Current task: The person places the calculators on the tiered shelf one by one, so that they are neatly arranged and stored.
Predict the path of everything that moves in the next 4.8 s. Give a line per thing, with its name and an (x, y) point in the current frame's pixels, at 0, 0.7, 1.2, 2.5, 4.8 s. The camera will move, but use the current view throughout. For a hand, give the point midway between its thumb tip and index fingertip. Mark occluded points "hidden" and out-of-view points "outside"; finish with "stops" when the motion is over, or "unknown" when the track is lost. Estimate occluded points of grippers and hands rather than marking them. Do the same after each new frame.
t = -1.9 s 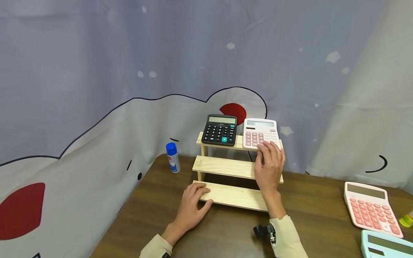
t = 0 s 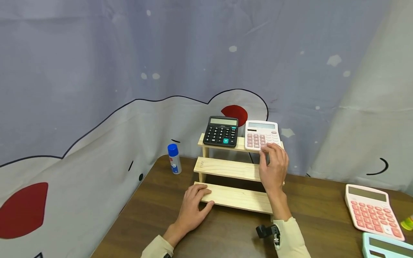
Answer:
right hand: (259, 150) (258, 152) (274, 162) (354, 214) unknown

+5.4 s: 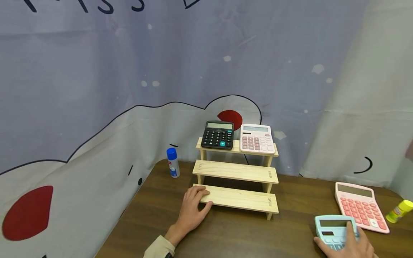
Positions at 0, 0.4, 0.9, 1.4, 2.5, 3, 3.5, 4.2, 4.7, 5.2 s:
light blue calculator: (339, 236) (324, 227) (304, 221) (273, 218) (240, 172) (230, 173) (225, 175) (222, 173) stops
right hand: (329, 229) (315, 219) (292, 211) (264, 207) (231, 165) (218, 164) (213, 167) (211, 166) (212, 163) (210, 172)

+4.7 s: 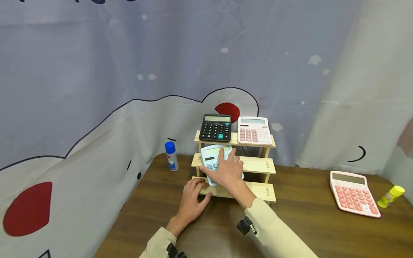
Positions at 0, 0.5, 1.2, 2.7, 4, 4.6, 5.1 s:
right hand: (210, 157) (209, 165) (210, 175) (208, 174) unknown

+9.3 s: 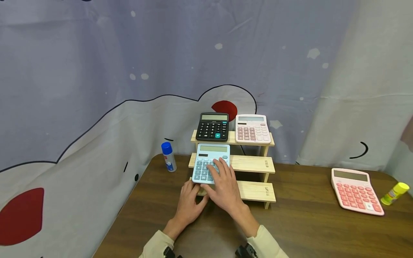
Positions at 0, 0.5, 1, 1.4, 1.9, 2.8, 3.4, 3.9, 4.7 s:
right hand: (203, 174) (202, 174) (202, 174) (214, 170) (254, 171) (300, 179) (315, 186) (333, 188) (348, 191)

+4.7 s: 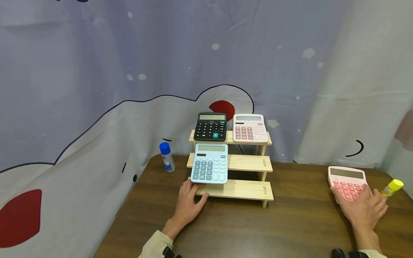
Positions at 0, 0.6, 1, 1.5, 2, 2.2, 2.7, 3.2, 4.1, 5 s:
pink calculator with coral keys: (352, 188) (352, 188) (351, 189) (349, 189) (349, 186) (346, 184) (326, 179) (307, 175) (291, 175) (274, 176)
right hand: (344, 188) (343, 190) (342, 191) (340, 190) (340, 186) (337, 185) (318, 181) (300, 179) (283, 180) (265, 182)

